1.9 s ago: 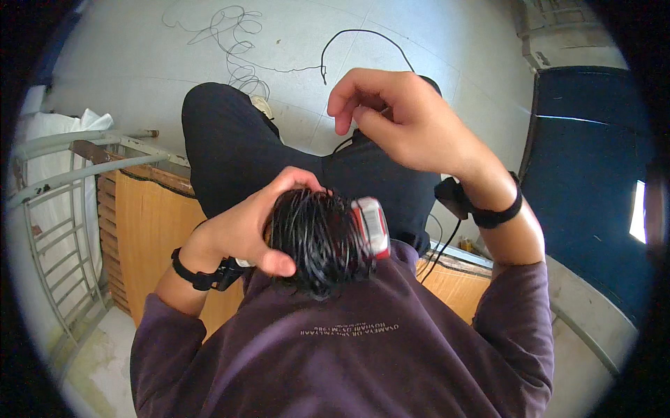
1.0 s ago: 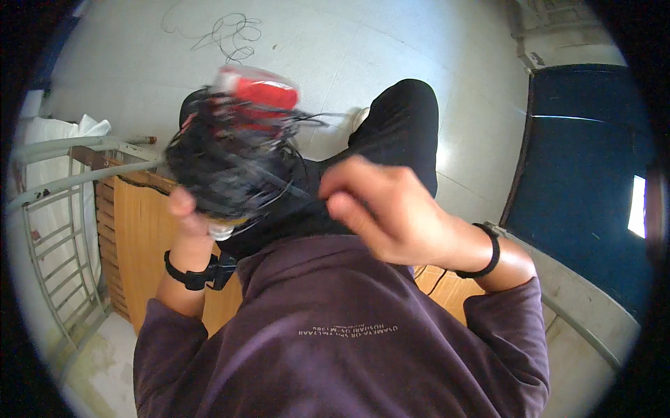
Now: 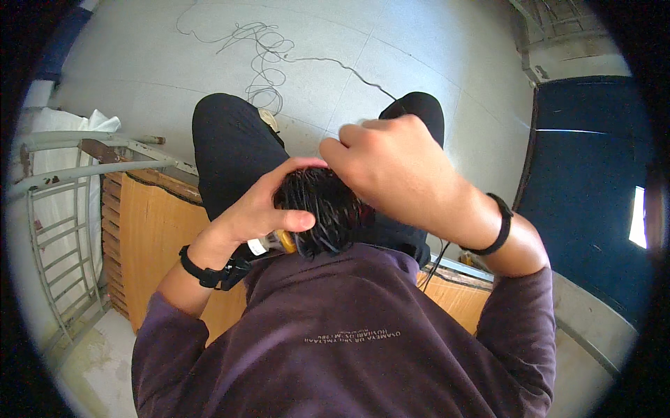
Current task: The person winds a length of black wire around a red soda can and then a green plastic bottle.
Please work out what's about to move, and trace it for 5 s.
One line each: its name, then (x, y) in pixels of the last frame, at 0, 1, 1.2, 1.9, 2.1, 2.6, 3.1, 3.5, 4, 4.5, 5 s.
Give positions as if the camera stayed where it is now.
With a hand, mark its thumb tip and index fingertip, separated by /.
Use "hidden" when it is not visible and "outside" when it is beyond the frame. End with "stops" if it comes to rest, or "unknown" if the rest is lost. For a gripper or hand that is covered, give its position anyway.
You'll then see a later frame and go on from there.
red-labeled bottle wound with black wire: (317, 209) (281, 153) (275, 148) (310, 160) (311, 170) (302, 169) (235, 233) (306, 291) (329, 258) (304, 195) (303, 177)
loose length of black wire: (351, 71) (352, 69) (354, 70) (350, 73) (350, 75) (349, 75) (320, 99) (324, 95) (334, 99) (325, 106) (318, 104)
left hand: (314, 222)/(325, 169) (234, 187)/(244, 111) (235, 195)/(244, 113) (297, 204)/(258, 97) (302, 229)/(271, 93) (298, 228)/(265, 109) (202, 215)/(226, 153) (245, 325)/(340, 262) (318, 264)/(333, 216) (306, 217)/(304, 151) (314, 201)/(287, 141)
right hand: (352, 169)/(349, 158) (338, 198)/(350, 118) (332, 202)/(330, 126) (338, 245)/(358, 118) (339, 224)/(360, 134) (333, 223)/(347, 126) (336, 264)/(336, 243) (338, 214)/(346, 182) (334, 200)/(328, 191) (339, 185)/(342, 166) (312, 182)/(340, 186)

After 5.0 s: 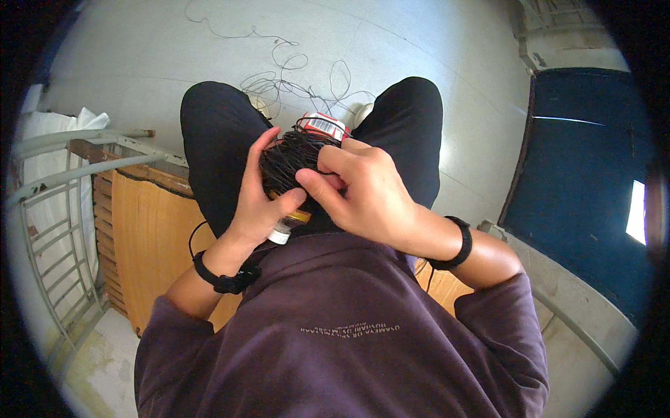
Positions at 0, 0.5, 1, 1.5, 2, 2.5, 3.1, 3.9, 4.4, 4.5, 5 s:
red-labeled bottle wound with black wire: (295, 167) (275, 153) (257, 139) (236, 137) (248, 149) (245, 167) (243, 163) (183, 172) (133, 234) (136, 233) (128, 203)
loose length of black wire: (309, 92) (281, 65) (290, 52) (338, 79) (259, 35) (292, 58) (284, 50) (292, 72) (274, 60) (264, 58) (223, 105)
left hand: (307, 193)/(278, 130) (262, 177)/(278, 124) (219, 166)/(268, 124) (232, 191)/(208, 97) (235, 219)/(190, 91) (187, 233)/(238, 83) (208, 218)/(245, 89) (158, 206)/(157, 156) (122, 251)/(132, 238) (125, 246)/(131, 235) (111, 202)/(120, 209)
right hand: (304, 174)/(334, 177) (287, 155)/(329, 174) (271, 189)/(315, 186) (298, 184)/(307, 169) (286, 216)/(311, 178) (296, 204)/(301, 121) (297, 204)/(278, 132) (262, 191)/(232, 120) (317, 150)/(298, 106) (316, 152)/(297, 110) (336, 157)/(314, 123)

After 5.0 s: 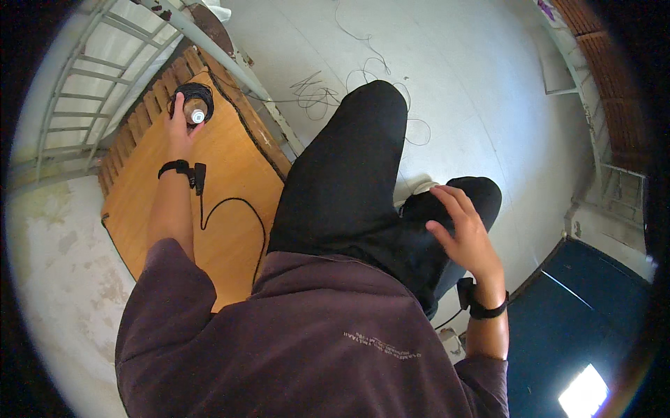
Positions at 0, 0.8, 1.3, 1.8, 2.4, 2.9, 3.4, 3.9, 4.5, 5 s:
red-labeled bottle wound with black wire: (194, 106) (205, 96) (217, 78) (215, 79) (223, 70) stops
loose length of black wire: (330, 94) (390, 103) stops
left hand: (179, 92)/(178, 104) (202, 98)/(187, 80) (219, 97)/(197, 74) (213, 96)/(189, 71) (255, 163)/(244, 147) (268, 195)/(266, 202) (415, 81)/(413, 89) outside unknown
right hand: (430, 225)/(434, 189) (443, 220)/(446, 193) (488, 210)/(501, 204) (496, 222)/(509, 208) (608, 184)/(621, 174) (631, 200)/(635, 208) unknown

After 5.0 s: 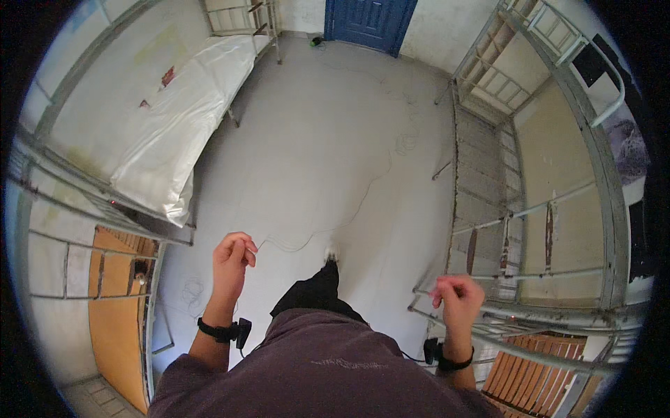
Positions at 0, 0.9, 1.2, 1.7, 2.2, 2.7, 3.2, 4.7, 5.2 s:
loose length of black wire: (361, 204) (361, 204) (361, 204) (361, 204) (361, 204) (361, 204) (361, 204) (310, 59) (310, 56)
left hand: (238, 234)/(244, 245) (352, 28)/(352, 35) outside/(352, 4) outside outside (291, 11)/(293, 12) (284, 21)/(285, 23) stops

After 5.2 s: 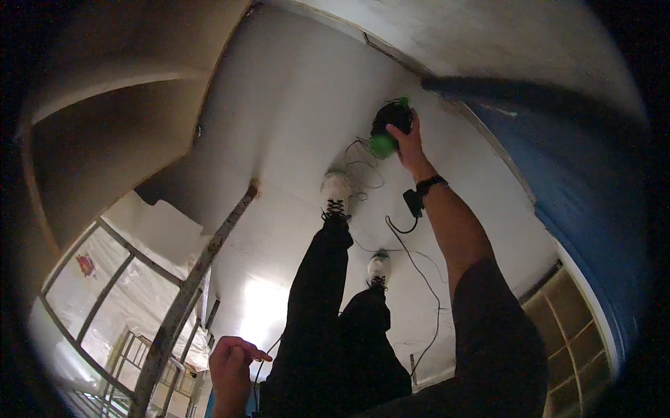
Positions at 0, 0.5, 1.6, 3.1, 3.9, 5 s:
green bottle wound with black wire: (390, 124) outside outside outside outside outside
loose length of black wire: (361, 193) (412, 302) (372, 378) (398, 391) (325, 383) (332, 394)
left hand: (240, 341)/(248, 342) outside outside outside outside outside
right hand: (392, 126)/(414, 108) (451, 408)/(470, 312) outside outside outside outside

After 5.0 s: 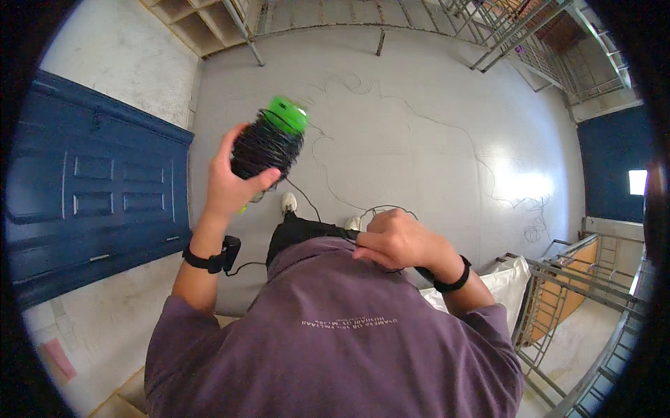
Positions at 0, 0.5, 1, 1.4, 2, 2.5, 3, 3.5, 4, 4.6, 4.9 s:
green bottle wound with black wire: (268, 148) (251, 230) (182, 191) (166, 146) (232, 196) (222, 155) (172, 116) (233, 174) (206, 173) (212, 128) (252, 161)
loose length of black wire: (319, 188) (264, 188) (218, 127) (213, 197) (231, 160) (304, 82) (261, 179) (250, 148) (301, 207) (279, 181) (270, 184)
left hand: (277, 172)/(249, 126) (231, 254)/(267, 193) (148, 215)/(193, 155) (134, 162)/(163, 130) (217, 216)/(247, 163) (181, 177)/(226, 125) (159, 124)/(164, 107) (227, 195)/(231, 150) (160, 194)/(219, 138) (200, 133)/(204, 111) (244, 181)/(255, 133)
right hand: (354, 257)/(371, 246) (274, 189)/(287, 174) (227, 199)/(215, 171) (220, 216)/(224, 206) (247, 151)/(242, 143) (273, 183)/(271, 171) (308, 198)/(314, 194) (258, 144)/(268, 136) (269, 157)/(284, 163) (304, 221)/(305, 210) (270, 163)/(276, 154)

